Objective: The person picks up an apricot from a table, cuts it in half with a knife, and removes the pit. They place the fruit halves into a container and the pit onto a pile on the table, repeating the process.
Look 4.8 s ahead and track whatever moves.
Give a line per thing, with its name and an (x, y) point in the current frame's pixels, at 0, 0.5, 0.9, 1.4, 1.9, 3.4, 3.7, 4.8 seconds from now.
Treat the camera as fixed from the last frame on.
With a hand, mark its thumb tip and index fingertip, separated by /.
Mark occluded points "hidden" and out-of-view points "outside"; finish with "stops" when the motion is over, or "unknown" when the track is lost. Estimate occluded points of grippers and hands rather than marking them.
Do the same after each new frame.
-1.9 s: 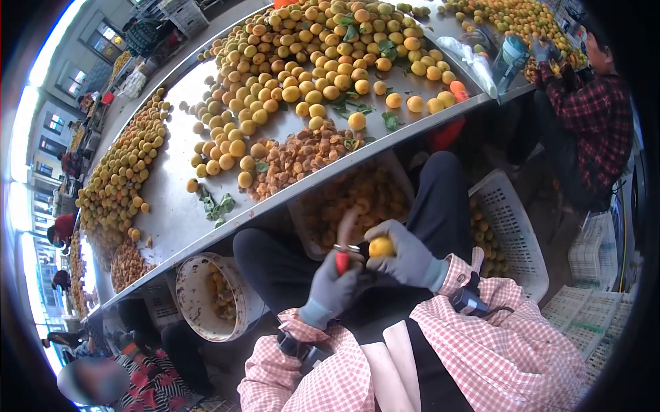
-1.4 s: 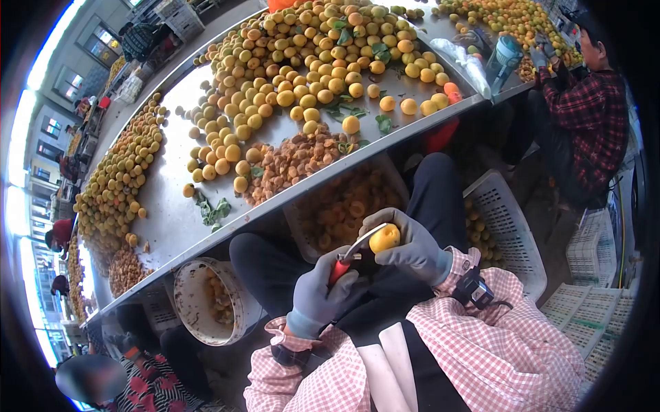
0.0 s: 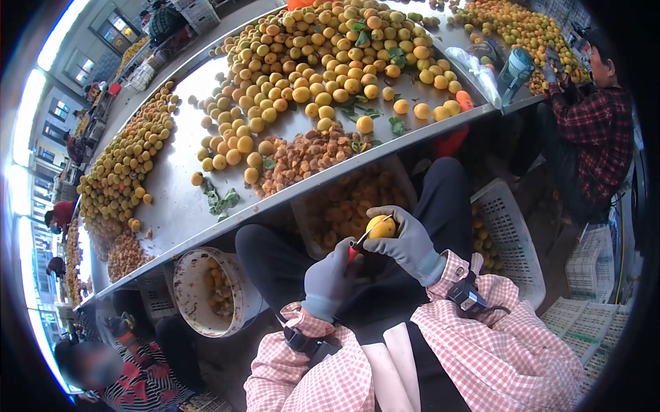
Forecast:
red-handled curved knife: (358, 245) (357, 244) (352, 242) (355, 240) (355, 242) (355, 238) (343, 227) (335, 213)
yellow apricot: (382, 228) (378, 224) (368, 222) (368, 220) (366, 221) (363, 253) (367, 253) (367, 228)
left hand: (357, 259)/(349, 240) (361, 258)/(352, 244) (358, 258)/(347, 244) (360, 256)/(354, 245) (360, 259)/(349, 246) (380, 262)/(359, 216) (361, 241)/(361, 217) (338, 215)/(365, 216)
right hand: (367, 245)/(373, 215) (368, 240)/(374, 205) (361, 236)/(362, 209) (369, 226)/(366, 204) (373, 226)/(364, 218) (369, 230)/(360, 235) (380, 232)/(373, 235) (376, 199)/(372, 211)

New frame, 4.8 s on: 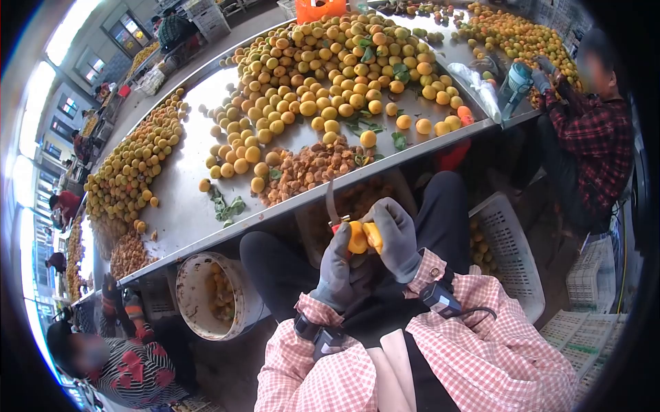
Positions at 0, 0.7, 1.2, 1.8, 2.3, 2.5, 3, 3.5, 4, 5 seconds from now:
red-handled curved knife: (336, 221) (322, 219) (302, 230) (312, 239) (308, 248) (290, 238) (309, 250) (295, 261) (298, 254) (322, 253)
yellow apricot: (366, 237) (382, 230) (382, 258) (366, 305) (371, 292) (368, 283) (370, 285) (368, 283) (368, 280) (362, 288)
left hand: (339, 223)/(364, 226) (333, 225)/(336, 223) (313, 238)/(330, 225) (326, 254)/(343, 244) (331, 261)/(355, 244) (303, 240)/(323, 216) (332, 252)/(350, 242) (308, 253)/(331, 245) (306, 244)/(331, 241) (344, 241)/(356, 240)
right hand: (374, 209)/(371, 220) (385, 224)/(375, 223) (378, 240)/(368, 245) (358, 289)/(342, 296) (360, 281)/(356, 281) (359, 295)/(357, 278) (356, 291)/(352, 283) (354, 295)/(353, 280) (353, 292)/(353, 277) (353, 297)/(348, 276)

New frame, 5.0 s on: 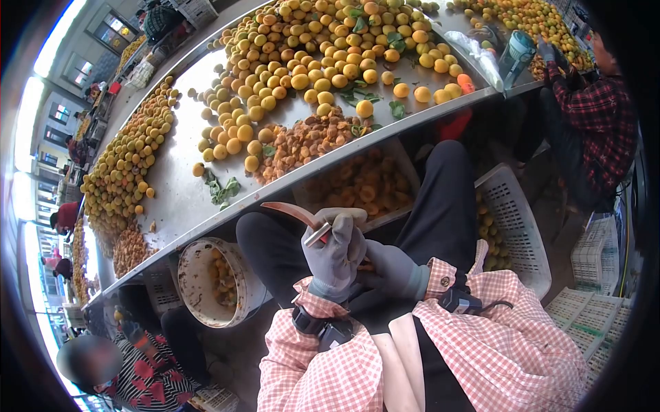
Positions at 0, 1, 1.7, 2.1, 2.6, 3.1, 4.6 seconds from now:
red-handled curved knife: (319, 231) (264, 221) (274, 219) (288, 219) (289, 221) (295, 220) hidden
yellow apricot: (365, 267) (361, 214) hidden hidden hidden hidden hidden
yellow apricot: (244, 133) (244, 133) (244, 133) (244, 133) (244, 133) (243, 132) (298, 194)
left hand: (342, 216)/(355, 214) (269, 208)/(291, 203) (283, 210)/(296, 212) (299, 210)/(308, 212) (299, 212)/(307, 213) (305, 213)/(312, 213) (305, 216)/(306, 219)
right hand: (355, 277)/(349, 255) (364, 205)/(357, 199) (292, 129)/(294, 112) (255, 116)/(255, 109) (261, 122)/(258, 108) (244, 135)/(239, 125) (279, 185)/(280, 187)

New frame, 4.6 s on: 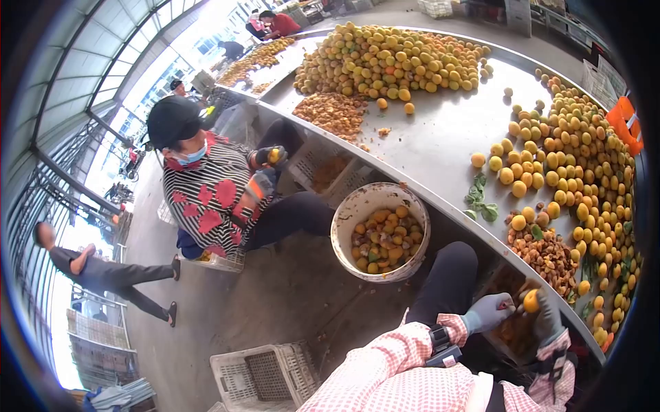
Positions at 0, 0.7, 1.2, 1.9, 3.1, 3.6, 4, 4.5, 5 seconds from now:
red-handled curved knife: hidden (503, 357) (519, 356) (511, 357) (511, 372) (513, 374) (510, 366) (511, 354) (535, 350)
yellow apricot: (532, 301) (514, 359) (527, 365) hidden (524, 392) (514, 384) (512, 376) (518, 367) (530, 366)
left hand: (513, 311)/(508, 310) (504, 369)/(503, 361) (512, 366)/(509, 360) (491, 370)/(497, 356) (498, 384)/(509, 371) (501, 382)/(518, 367) (498, 371)/(516, 356) (496, 368)/(511, 349) (527, 367)/(540, 346)
right hand: (542, 291)/(531, 281) (520, 355)/(518, 352) (536, 361)/(532, 355) (515, 362)/(518, 358) (523, 409)/(527, 389) (501, 393)/(524, 375) (500, 383)/(521, 368) (517, 369)/(520, 360) (520, 372)/(538, 358)

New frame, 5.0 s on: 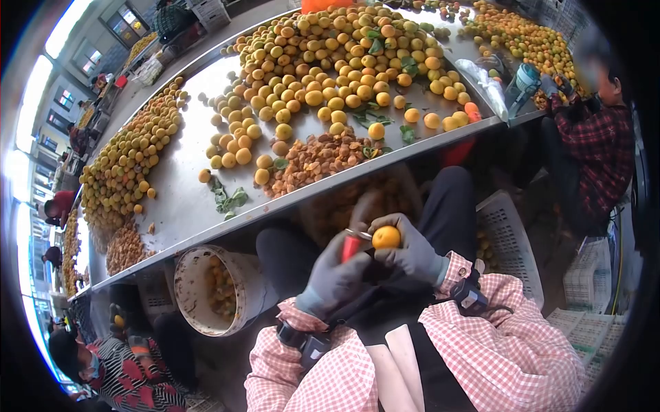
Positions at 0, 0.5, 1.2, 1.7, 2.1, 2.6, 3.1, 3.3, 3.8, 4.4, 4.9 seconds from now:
red-handled curved knife: (355, 235) (365, 250) (365, 269) (368, 262) (370, 256) (369, 258) (366, 250) (365, 246) (364, 245) (359, 246) (357, 246)
yellow apricot: (387, 239) (408, 229) (401, 245) (401, 241) (403, 236) (398, 240) (390, 227) (390, 227) (386, 227) (379, 230) (374, 233)
left hand: (365, 253)/(359, 225) (373, 258)/(369, 238) (370, 278)/(365, 252) (375, 271)/(371, 248) (371, 263)/(372, 247) (371, 263)/(371, 246) (372, 258)/(363, 250) (367, 258)/(359, 249) (366, 256)/(357, 249) (360, 261)/(351, 251) (356, 262)/(347, 252)
right hand: (377, 258)/(377, 230) (405, 244)/(400, 211) (396, 265)/(397, 229) (393, 255)/(397, 223) (391, 251)/(397, 220) (386, 260)/(387, 224) (391, 235)/(383, 207) (395, 234)/(382, 208) (391, 233)/(377, 215) (395, 228)/(376, 213) (377, 231)/(367, 223)

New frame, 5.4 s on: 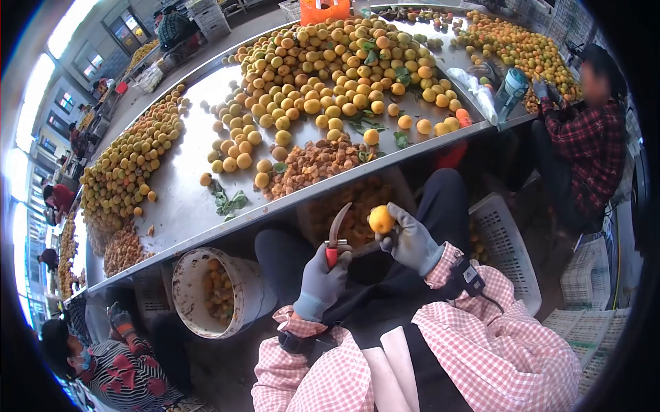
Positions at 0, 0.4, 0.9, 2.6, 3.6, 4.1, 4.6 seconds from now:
red-handled curved knife: (333, 244) (355, 232) (371, 238) (374, 235) (368, 224) (357, 227) (329, 210)
yellow apricot: (382, 219) (378, 244) (378, 248) (383, 241) (381, 235) (386, 238) (395, 221)
left hand: (349, 253)/(346, 246) (379, 252)/(365, 225) (396, 258)/(369, 208) (398, 250)/(380, 208) (392, 247)/(363, 201) (383, 238)/(386, 211) (332, 205)/(359, 202)
right hand: (398, 201)/(382, 210) (379, 219)/(367, 230) (365, 247)/(366, 233) (382, 223)/(378, 222) (385, 213)/(376, 219) (398, 222)/(392, 222) (396, 195)/(385, 207)

